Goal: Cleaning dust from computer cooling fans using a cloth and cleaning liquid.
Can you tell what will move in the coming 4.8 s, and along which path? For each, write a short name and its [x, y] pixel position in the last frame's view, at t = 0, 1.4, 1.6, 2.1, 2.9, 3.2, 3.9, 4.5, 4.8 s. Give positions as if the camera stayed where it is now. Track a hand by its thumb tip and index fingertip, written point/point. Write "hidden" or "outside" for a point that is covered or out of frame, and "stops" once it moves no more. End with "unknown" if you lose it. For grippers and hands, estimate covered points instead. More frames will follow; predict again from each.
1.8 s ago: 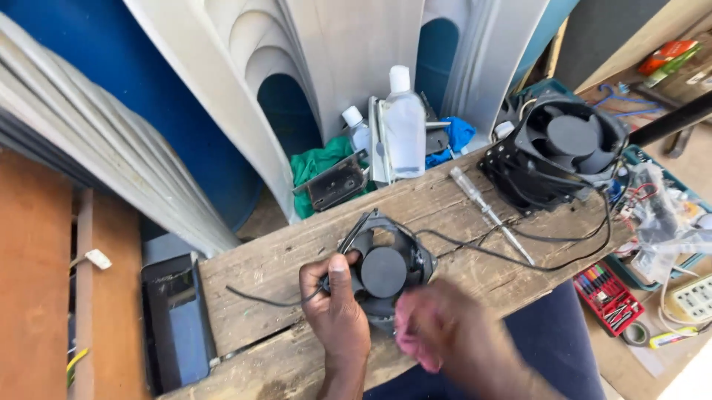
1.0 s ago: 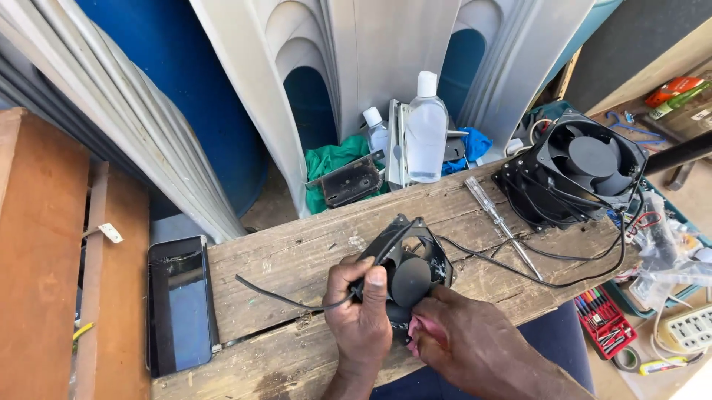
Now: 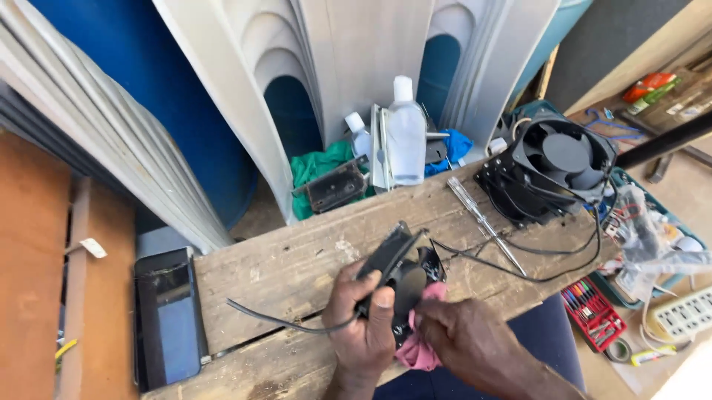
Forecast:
small black cooling fan: [403, 284] [419, 289] [425, 280] [398, 267] [397, 263] [379, 280] [368, 277] [382, 269] [387, 283]
pink cloth: [419, 339] [408, 353] [419, 340] [372, 370] [385, 344] [371, 347] [382, 347] [372, 353] [382, 352]
left hand: [380, 289]/[372, 275] [472, 243]/[415, 218] [460, 241]/[423, 230] [392, 251]/[373, 229] [392, 265]/[368, 236] [360, 290]/[338, 259] [344, 280]/[326, 252] [407, 284]/[365, 224] [420, 243]/[369, 241]
right hand: [417, 317]/[418, 327] [409, 333]/[397, 314] [426, 314]/[412, 306] [385, 325]/[365, 327] [401, 334]/[396, 304] [375, 388]/[364, 320] [385, 342]/[391, 292] [364, 355]/[356, 307] [387, 320]/[376, 303]

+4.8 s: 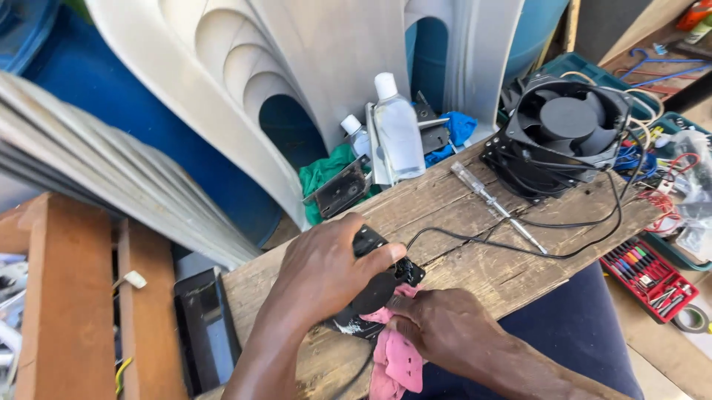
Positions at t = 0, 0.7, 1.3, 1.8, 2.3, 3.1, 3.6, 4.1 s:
small black cooling fan: [376, 287] [362, 264] [370, 265] [380, 259] [381, 254] [370, 259] [354, 266] [353, 272]
pink cloth: [395, 350] [400, 340] [402, 344] [398, 348] [388, 339] [395, 338] [383, 333] [360, 357]
left hand: [401, 245]/[358, 248] [351, 261]/[330, 254] [361, 267]/[337, 256] [362, 259]/[336, 253] [368, 262]/[339, 254] [382, 231]/[339, 211] [336, 261]/[318, 266] [329, 267]/[315, 271]
right hand: [396, 319]/[387, 303] [396, 314]/[382, 283] [394, 315]/[405, 287] [380, 343]/[376, 305] [378, 336]/[370, 292] [388, 311]/[384, 291] [370, 307]/[354, 283] [346, 323]/[332, 328]

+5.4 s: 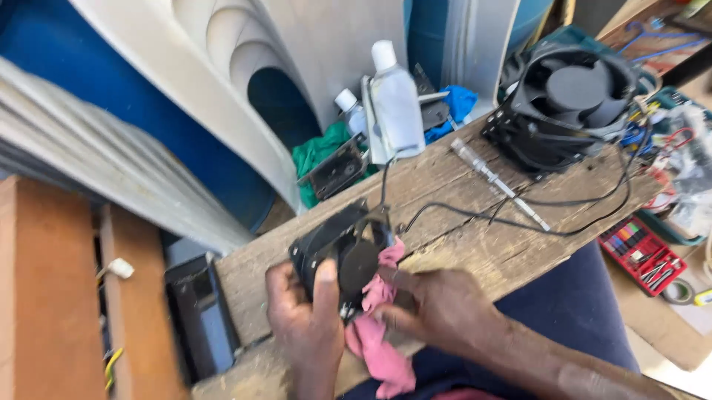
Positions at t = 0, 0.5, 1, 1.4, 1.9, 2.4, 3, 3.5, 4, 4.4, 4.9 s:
small black cooling fan: [350, 261] [345, 255] [353, 265] [365, 270] [379, 246] [353, 263] [351, 264] [343, 270] stops
pink cloth: [376, 339] [373, 332] [370, 326] [381, 346] [392, 323] [383, 331] [380, 330] [355, 337] [398, 331] [442, 291] [443, 274]
left hand: [329, 266]/[314, 271] [323, 275]/[311, 279] [329, 286]/[320, 289] [319, 252]/[301, 268] [370, 216]/[340, 219] [335, 251]/[317, 251] [316, 272]/[311, 260] [298, 281]/[300, 268] [293, 280]/[291, 267] [296, 276]/[297, 266] [294, 277]/[299, 263]
right hand: [374, 321]/[378, 276] [371, 329]/[371, 310] [357, 350]/[353, 327] [381, 317]/[370, 307] [376, 307]/[392, 276] [386, 313]/[382, 289] [397, 326]/[379, 304] [376, 342]/[361, 333] [423, 319]/[391, 310] [461, 261]/[423, 248] [464, 216]/[432, 225]

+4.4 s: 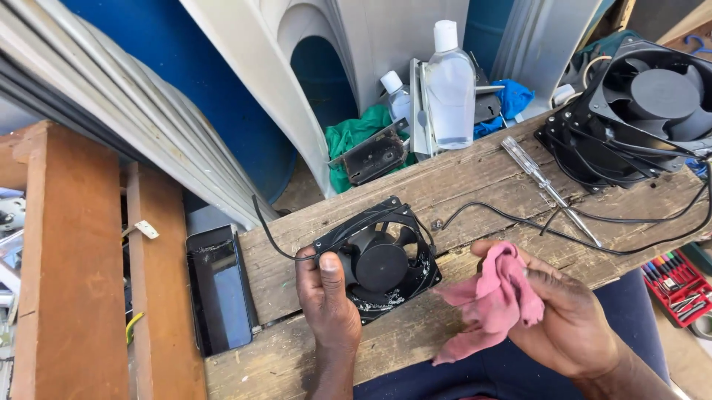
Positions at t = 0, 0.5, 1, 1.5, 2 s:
small black cooling fan: [379, 264] [378, 263] [388, 270] [398, 288] [399, 289]
pink cloth: [493, 300] [490, 281] [497, 263] [470, 313] [457, 313]
left hand: [327, 261]/[327, 251] [326, 263]/[330, 248] [350, 266]/[352, 237] [361, 277]/[366, 210] [389, 267]/[355, 237]
right hand: [521, 271]/[474, 251] [523, 223]/[485, 227] [523, 222]/[502, 203] [453, 288]/[440, 268] [435, 308]/[427, 281]

